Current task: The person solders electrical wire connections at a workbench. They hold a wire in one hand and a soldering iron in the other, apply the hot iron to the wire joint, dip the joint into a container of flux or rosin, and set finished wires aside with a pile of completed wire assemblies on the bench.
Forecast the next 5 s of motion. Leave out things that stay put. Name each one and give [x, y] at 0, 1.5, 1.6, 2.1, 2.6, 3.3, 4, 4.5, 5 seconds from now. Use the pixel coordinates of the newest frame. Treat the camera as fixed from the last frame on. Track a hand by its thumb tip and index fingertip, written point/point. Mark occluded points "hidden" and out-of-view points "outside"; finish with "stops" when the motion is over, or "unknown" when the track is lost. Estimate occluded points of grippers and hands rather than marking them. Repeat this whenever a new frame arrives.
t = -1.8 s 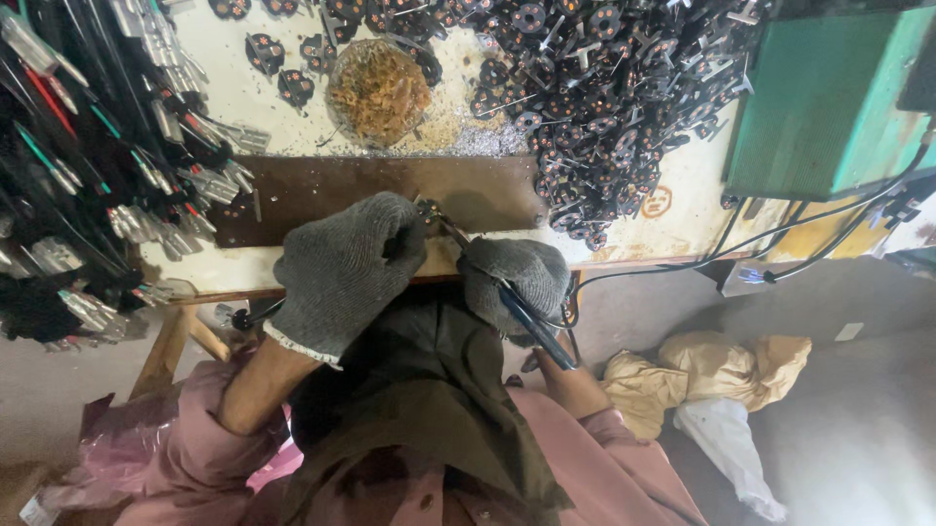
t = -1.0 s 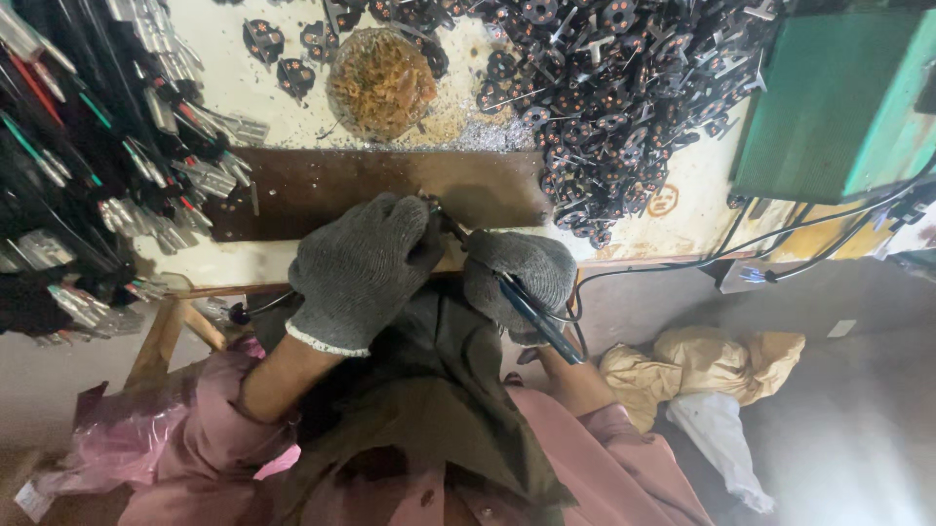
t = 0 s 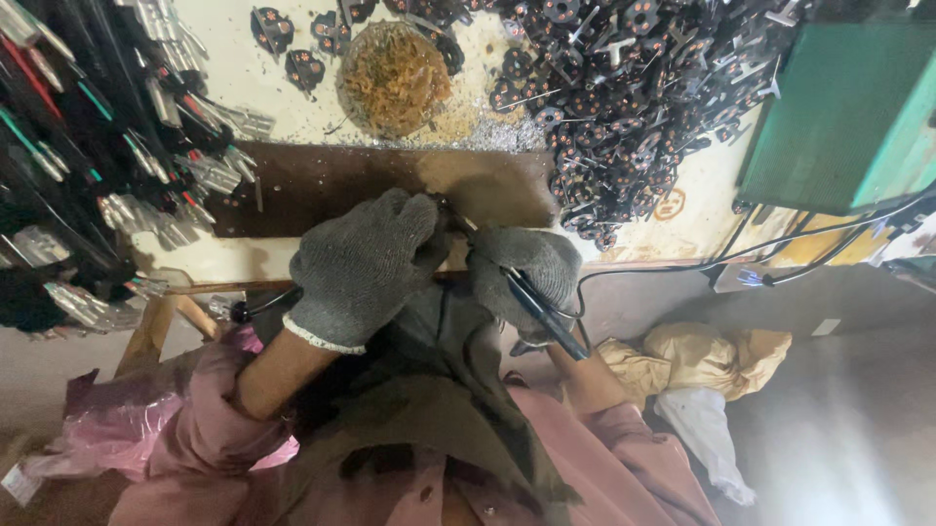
blue-handled soldering iron: [519, 285] [486, 264] [463, 258] [492, 268] [502, 271] [510, 257] [530, 277] [478, 260] [485, 256]
black cable with red and green wires: [339, 273] [339, 268] [335, 269] [347, 283] [353, 276] [356, 265] [272, 172] [345, 276] [344, 258]
round black switch contact plate: [440, 206] hidden hidden [418, 216] [414, 201] [423, 202] [326, 20] [427, 212] [430, 204]
left hand: [442, 242]/[422, 222] [435, 260]/[412, 234] [431, 266]/[408, 229] [398, 242]/[399, 229] [403, 252]/[403, 245] [416, 253]/[415, 247] [375, 123]/[363, 104] [410, 269]/[414, 249] [412, 232]/[405, 220]
right hand: [495, 261]/[487, 245] [473, 237]/[459, 209] [452, 230]/[445, 191] [450, 256]/[453, 218] [433, 249]/[441, 237] [441, 245]/[442, 223] [488, 224]/[490, 207] [451, 248]/[446, 208] [441, 242]/[460, 208]

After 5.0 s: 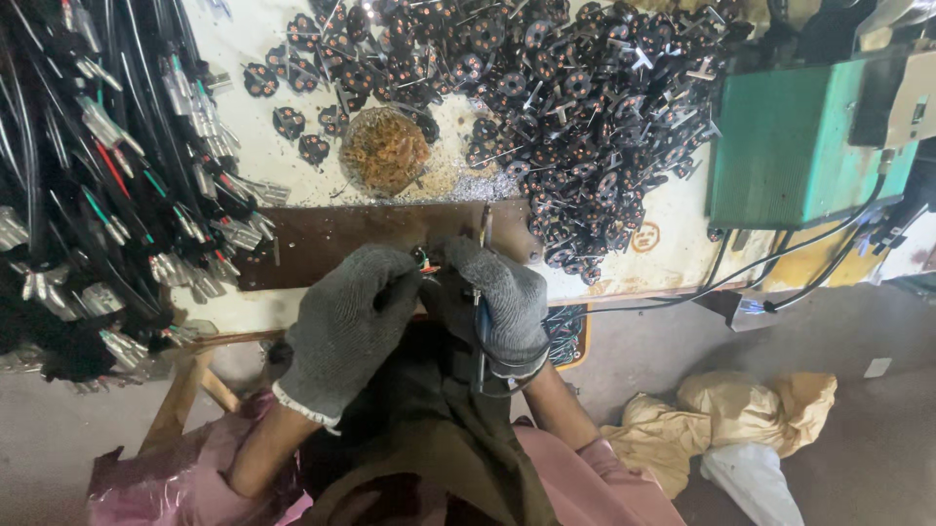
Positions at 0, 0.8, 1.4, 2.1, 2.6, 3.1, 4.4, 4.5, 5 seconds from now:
blue-handled soldering iron: [480, 300] [479, 300] [481, 295] [487, 352] [490, 344] [487, 348] [540, 261] [513, 219] [489, 275]
black cable with red and green wires: [351, 307] [344, 305] [343, 308] [342, 313] [344, 316] [344, 315] [313, 307] stops
round black switch contact plate: [426, 256] [428, 253] [430, 252] [426, 260] [425, 260] [427, 261] [398, 245] stops
left hand: [410, 281]/[404, 270] [410, 276]/[411, 261] [412, 264]/[409, 257] [420, 273]/[412, 262] [420, 276]/[420, 265] [423, 286]/[418, 266] [389, 259]/[380, 261] [394, 266]/[382, 258] [383, 252]/[377, 257]
right hand: [439, 290]/[453, 257] [446, 277]/[444, 248] [434, 270]/[438, 238] [460, 335]/[465, 308] [456, 320]/[465, 310] [454, 330]/[466, 317] [488, 216]/[495, 192] [493, 200]/[494, 172] [453, 247]/[467, 221]

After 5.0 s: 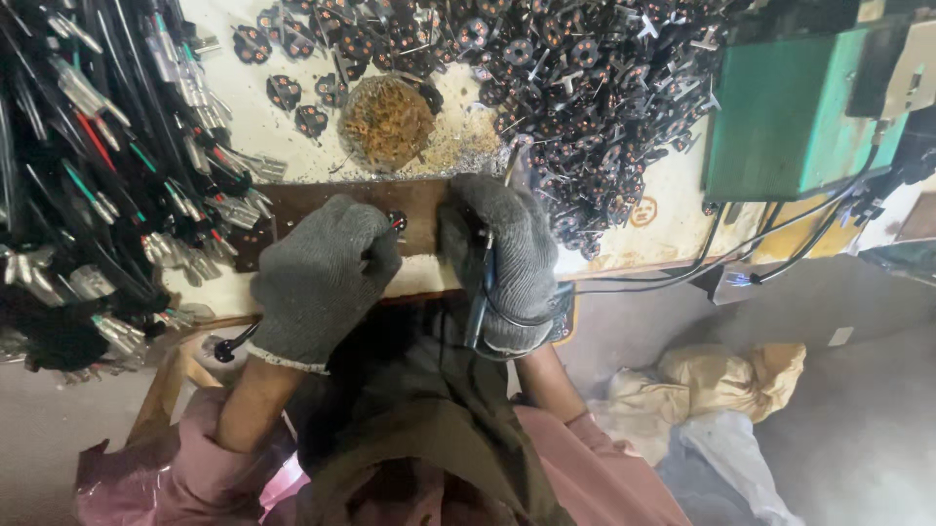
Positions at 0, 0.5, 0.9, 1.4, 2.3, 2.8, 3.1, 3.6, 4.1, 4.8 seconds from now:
blue-handled soldering iron: [490, 251] [441, 286] [507, 286] [528, 258] [527, 259] [559, 331] [501, 276] [508, 300] [510, 284] [511, 263]
black cable with red and green wires: [310, 289] [296, 287] [337, 291] [314, 300] outside outside hidden hidden hidden hidden
black cable with red and green wires: hidden hidden hidden hidden [388, 271] [335, 327] [345, 322] [351, 318] [350, 324] [305, 249]
round black switch contact plate: [396, 221] [376, 219] [420, 238] [474, 267] hidden hidden hidden hidden hidden hidden
left hand: [381, 229]/[375, 235] [369, 228]/[368, 231] [409, 257]/[402, 249] [352, 285]/[348, 252] [315, 336]/[316, 271] [387, 292]/[384, 271] [392, 298]/[394, 268] [398, 304]/[406, 270] [403, 302]/[406, 283] [382, 203]/[364, 196]
right hand: [451, 224]/[467, 197] [431, 247]/[408, 220] [475, 231]/[463, 235] [484, 213]/[480, 237] [508, 227]/[508, 203] [471, 261]/[471, 258] [439, 269]/[436, 248] [442, 285]/[443, 276] [446, 267]/[446, 252] [456, 229]/[486, 201]

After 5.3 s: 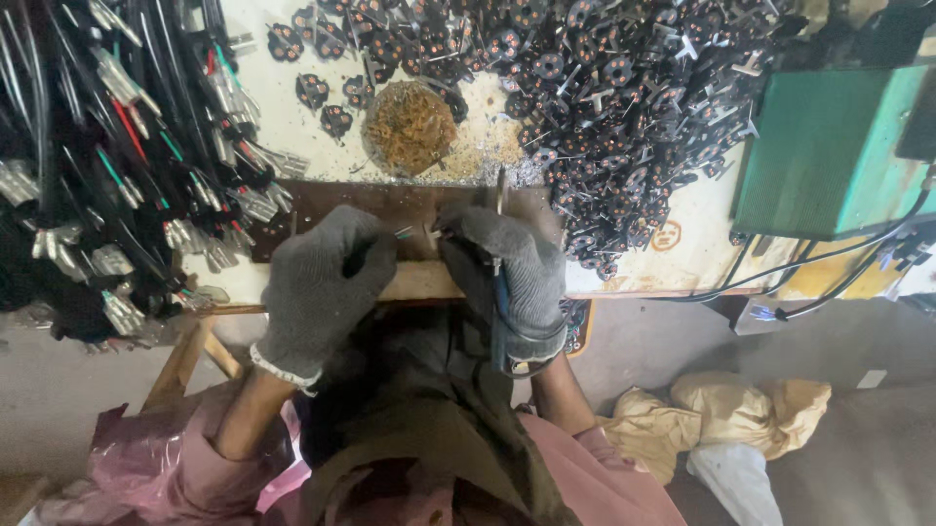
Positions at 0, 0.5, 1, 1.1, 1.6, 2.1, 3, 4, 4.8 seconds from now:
blue-handled soldering iron: [499, 275] [527, 315] [521, 315] [518, 315] [512, 317] [515, 308] [519, 321] [515, 314] [526, 320]
black cable with red and green wires: [325, 281] [349, 291] [353, 290] [354, 289] [358, 290] stops
left hand: [393, 247]/[387, 236] [425, 255]/[418, 247] [431, 261]/[420, 254] [433, 262]/[421, 250] [439, 264]/[426, 255] [438, 258]/[428, 239] [442, 268]/[426, 253] stops
right hand: [480, 231]/[466, 218] [496, 294]/[498, 270] [485, 291]/[485, 274] [484, 293]/[483, 274] [483, 300]/[482, 280] [484, 285]/[487, 264] [488, 298]/[491, 277] [479, 297]/[482, 280] [487, 308]/[489, 294]

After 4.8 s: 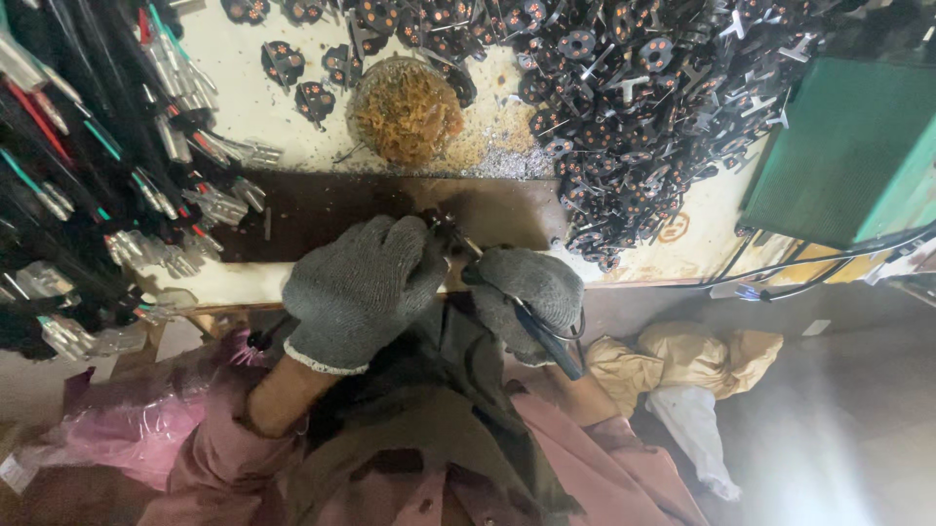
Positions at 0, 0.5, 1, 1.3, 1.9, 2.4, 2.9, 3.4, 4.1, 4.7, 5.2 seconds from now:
blue-handled soldering iron: [522, 308] [524, 302] [544, 288] [540, 295] [478, 260] [496, 284] [527, 289] [523, 270] [502, 288] [522, 279] [480, 277]
black cable with red and green wires: [348, 285] [346, 287] [342, 284] [342, 284] [350, 282] [352, 298] [357, 297] [372, 283] [353, 302] [299, 184] [350, 304]
round black switch contact plate: [440, 222] [433, 220] [438, 235] [445, 239] [438, 238] [432, 237] [425, 241] [452, 241] [433, 251] [356, 60] [433, 234]
left hand: [438, 255]/[416, 237] [435, 244]/[416, 232] [431, 253]/[428, 235] [441, 256]/[425, 244] [440, 259]/[424, 242] [409, 252]/[403, 252] [416, 285]/[416, 267] [427, 265]/[432, 261] [405, 287]/[405, 272] [380, 125]/[370, 115] [415, 284]/[411, 272]
right hand: [481, 294]/[484, 280] [489, 281]/[492, 268] [505, 265]/[507, 255] [503, 267]/[503, 261] [468, 227]/[464, 199] [451, 252]/[453, 234] [444, 268]/[442, 260] [453, 252]/[447, 242] [463, 256]/[461, 240] [469, 239]/[489, 221] [462, 251]/[450, 220]

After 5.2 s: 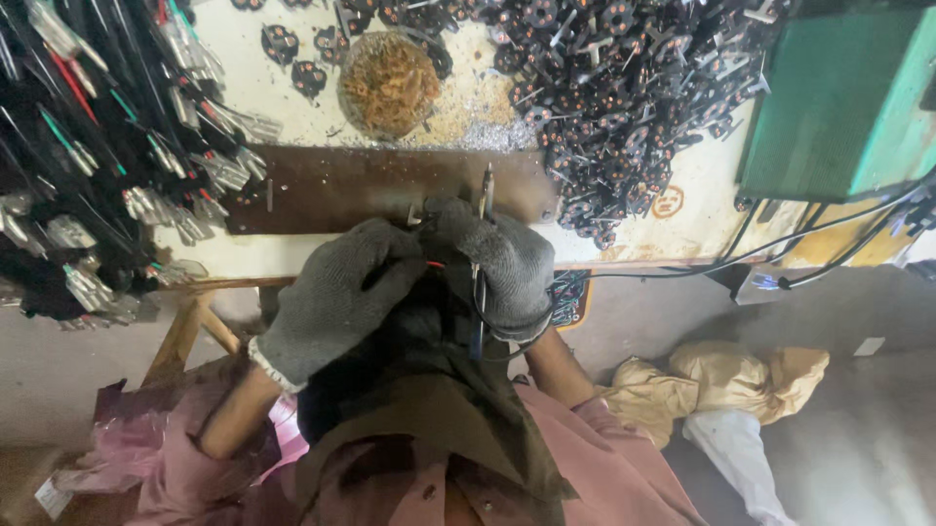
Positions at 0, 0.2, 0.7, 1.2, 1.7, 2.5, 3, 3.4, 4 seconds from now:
blue-handled soldering iron: [480, 266] [482, 265] [488, 264] [487, 260] [508, 298] [499, 301] [489, 310] [496, 305] [585, 304]
black cable with red and green wires: [351, 285] [343, 268] [352, 267] [344, 261] [343, 266] [349, 268] [350, 268] [351, 267] [322, 267]
round black switch contact plate: [427, 213] [431, 218] [431, 213] [434, 209] [430, 212] [433, 214] [434, 215] [432, 214] [403, 210]
left hand: [413, 266]/[409, 254] [412, 253]/[413, 235] [416, 246]/[417, 224] [419, 230]/[416, 216] [422, 230]/[418, 212] [425, 239]/[422, 220] [424, 252]/[422, 226] [425, 247]/[425, 223] [399, 227]/[394, 210]
right hand: [462, 241]/[448, 209] [458, 244]/[455, 221] [462, 237]/[456, 204] [456, 233]/[457, 195] [483, 272]/[482, 260] [474, 264]/[477, 260] [461, 290]/[459, 274] [461, 276]/[467, 269] [549, 249]/[564, 209]

